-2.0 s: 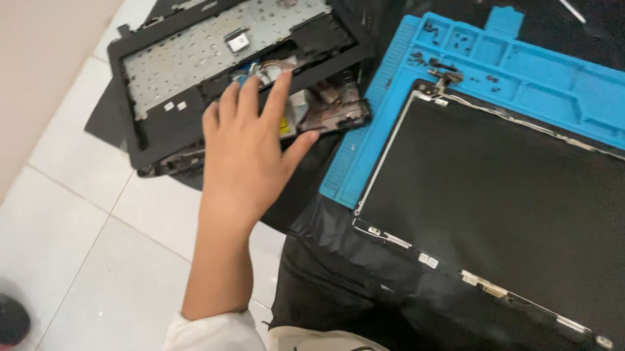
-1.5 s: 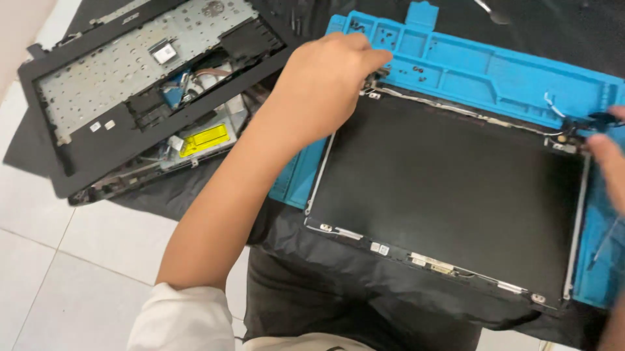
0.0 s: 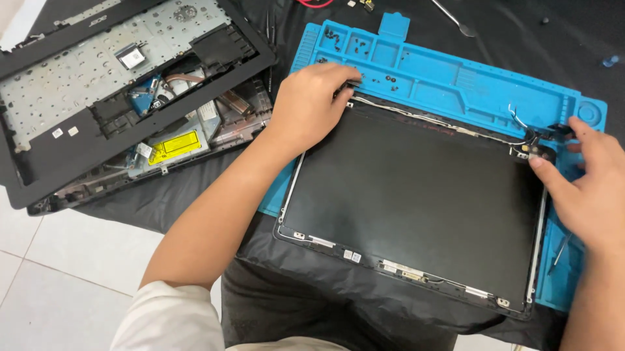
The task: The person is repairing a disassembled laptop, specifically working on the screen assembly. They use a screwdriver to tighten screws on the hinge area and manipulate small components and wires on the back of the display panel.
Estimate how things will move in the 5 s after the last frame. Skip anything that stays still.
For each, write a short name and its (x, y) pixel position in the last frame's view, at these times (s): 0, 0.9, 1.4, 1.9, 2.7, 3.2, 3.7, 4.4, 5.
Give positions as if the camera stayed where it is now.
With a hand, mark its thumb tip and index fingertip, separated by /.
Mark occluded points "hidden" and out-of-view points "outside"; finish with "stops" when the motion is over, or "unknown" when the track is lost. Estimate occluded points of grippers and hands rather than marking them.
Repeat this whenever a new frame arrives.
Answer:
left hand: (349, 93)/(356, 80) (341, 104)/(356, 84) (339, 109)/(336, 95) (337, 103)/(331, 102) (337, 110)/(344, 102) (334, 109)/(346, 97) (337, 110)/(344, 96) (329, 96)/(332, 79) (324, 92)/(340, 64)
right hand: (535, 165)/(575, 129) (555, 154)/(590, 113) (371, 115)/(363, 80) (365, 91)/(370, 81) (372, 94)/(362, 83) (366, 93)/(364, 86) (361, 96)/(365, 86) (374, 89)/(371, 86) (376, 95)/(378, 87)

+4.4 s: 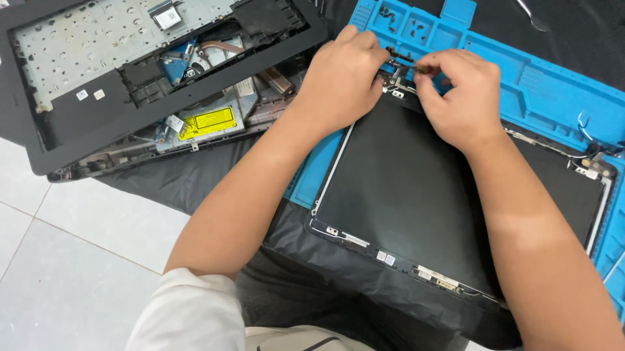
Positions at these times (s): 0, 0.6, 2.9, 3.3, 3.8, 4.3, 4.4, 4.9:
black-handled precision screwdriver: (616, 264) hidden hidden (430, 12) (435, 18) (432, 16) (430, 16) (411, 19)
left hand: (375, 79)/(382, 60) (371, 74)/(396, 45) (365, 64)/(384, 46) (362, 73)/(387, 50) (364, 73)/(382, 55) (367, 67)/(382, 51) (366, 68)/(381, 53) (368, 68)/(388, 52)

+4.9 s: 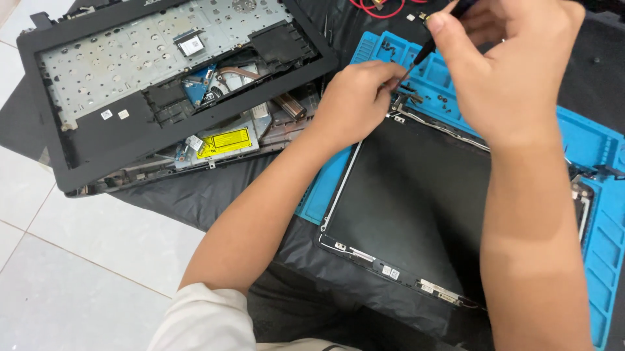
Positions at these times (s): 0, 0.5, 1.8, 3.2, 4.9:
left hand: (385, 88)/(404, 74) (417, 72)/(425, 56) (415, 79)/(408, 73) (413, 85)/(397, 81) (494, 119)/(495, 118)
right hand: (452, 25)/(457, 17) (470, 14)/(460, 20) (460, 28)/(458, 21) (472, 33)/(486, 40) unknown

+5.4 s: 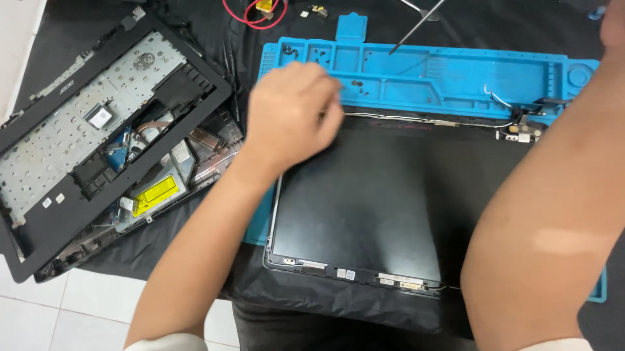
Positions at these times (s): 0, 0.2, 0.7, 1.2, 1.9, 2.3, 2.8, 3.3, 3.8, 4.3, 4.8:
black-handled precision screwdriver: hidden hidden (286, 62) (279, 59) (283, 65) (285, 63) (285, 65) (276, 64) (274, 69) (292, 63) (291, 61)
left hand: (338, 97)/(330, 96) (287, 108)/(286, 104) (280, 123)/(285, 119) (279, 129)/(292, 114) stops

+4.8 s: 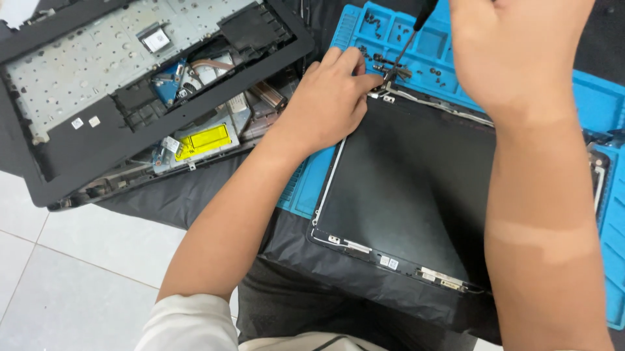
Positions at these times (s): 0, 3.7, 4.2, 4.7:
black-handled precision screwdriver: (419, 23) hidden hidden (375, 170)
left hand: (361, 97)/(378, 83) (388, 52)/(404, 44) (389, 52)/(401, 42) (388, 54)/(393, 49)

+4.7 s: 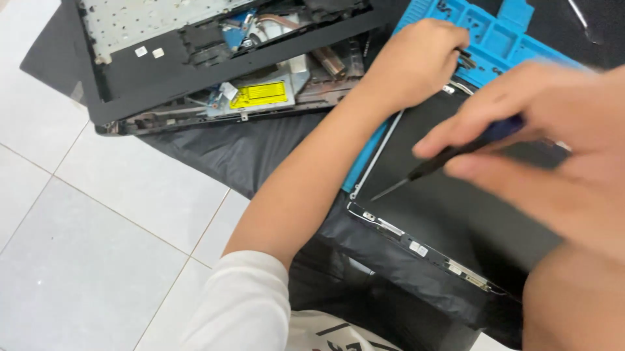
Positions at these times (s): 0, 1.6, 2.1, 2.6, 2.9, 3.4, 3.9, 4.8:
black-handled precision screwdriver: (444, 159) (392, 183) (387, 182) hidden hidden hidden hidden hidden
right hand: (473, 148)/(471, 124) (408, 184)/(393, 147) (399, 175)/(365, 143) (396, 252)/(369, 199) (370, 258)/(348, 199) (361, 253)/(320, 224) (405, 199)/(372, 174) (413, 202)/(381, 172)

